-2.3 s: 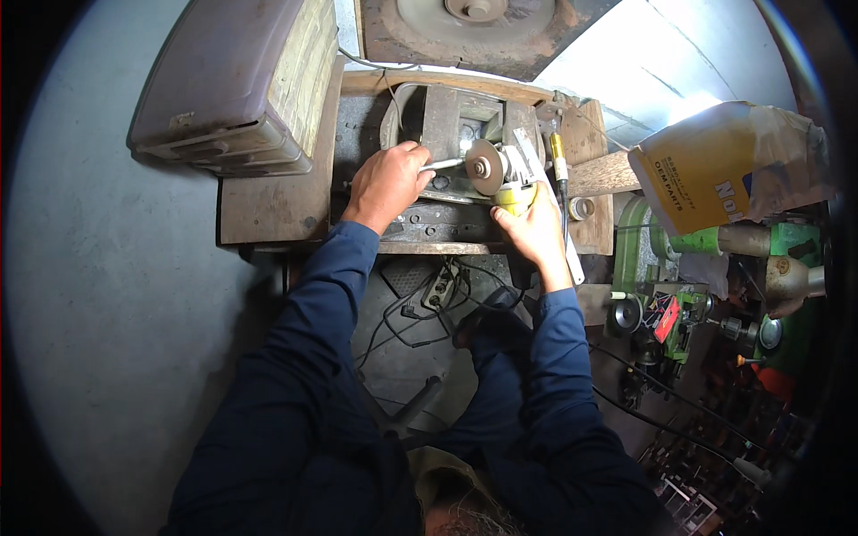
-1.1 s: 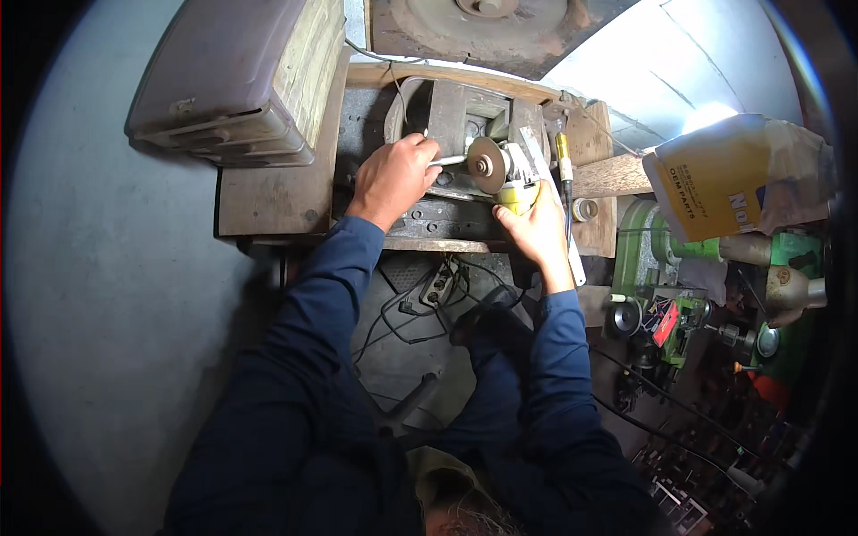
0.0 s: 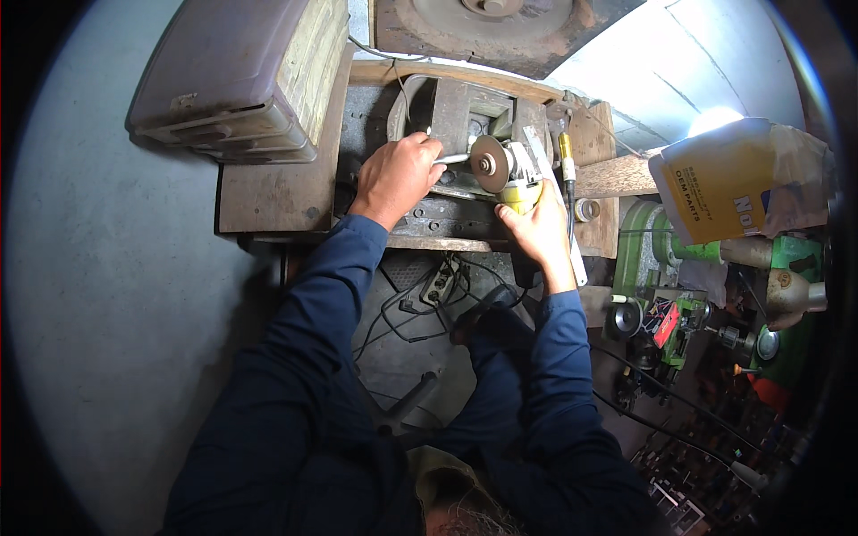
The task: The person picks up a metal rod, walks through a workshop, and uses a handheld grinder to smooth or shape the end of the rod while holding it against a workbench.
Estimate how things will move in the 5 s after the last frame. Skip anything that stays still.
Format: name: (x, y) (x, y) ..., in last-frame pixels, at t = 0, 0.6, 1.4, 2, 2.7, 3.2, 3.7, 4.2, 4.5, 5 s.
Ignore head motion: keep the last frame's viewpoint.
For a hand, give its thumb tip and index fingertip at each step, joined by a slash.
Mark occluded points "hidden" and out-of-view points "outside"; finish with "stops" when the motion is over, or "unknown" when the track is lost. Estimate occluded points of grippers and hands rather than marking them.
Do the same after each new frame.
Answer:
yellow angle grinder: (515, 181) (515, 181) (516, 180) (517, 180) (518, 181) (519, 181) (518, 182) (518, 182) (524, 181) (554, 181)
left hand: (440, 168)/(432, 156) (439, 168)/(433, 157) (442, 168)/(434, 159) (445, 168)/(434, 159) (442, 167)/(432, 164) (444, 167)/(433, 164) (446, 166)/(433, 164) (447, 167)/(431, 168) (444, 170)/(431, 159) (430, 159)/(417, 146)
right hand: (503, 208)/(543, 177) (503, 210)/(542, 179) (506, 209)/(538, 185) (507, 210)/(542, 180) (507, 212)/(535, 186) (508, 210)/(537, 188) (507, 212)/(535, 187) (508, 212)/(537, 185) (510, 209)/(538, 186) (531, 201)/(558, 185)

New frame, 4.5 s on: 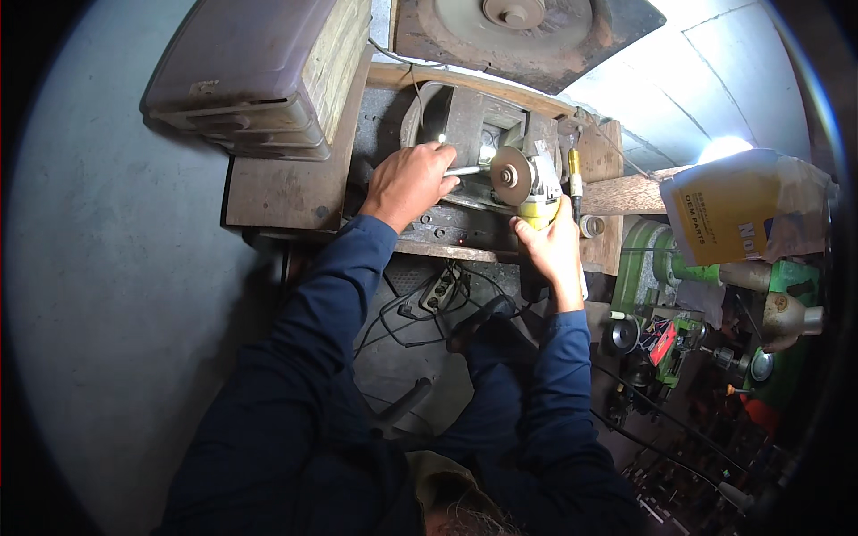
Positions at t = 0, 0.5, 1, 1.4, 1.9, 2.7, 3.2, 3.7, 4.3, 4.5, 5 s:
yellow angle grinder: (534, 194) (563, 196) (532, 197) stops
left hand: (456, 178)/(444, 166) (442, 167)/(431, 152) (449, 178)/(444, 165) (456, 181)/(449, 171) (458, 181)/(452, 171) (461, 180)/(452, 170) (459, 179)/(450, 174) (460, 180)/(450, 176) stops
right hand: (518, 220)/(547, 200) (539, 214)/(566, 200) (518, 221)/(550, 198) stops

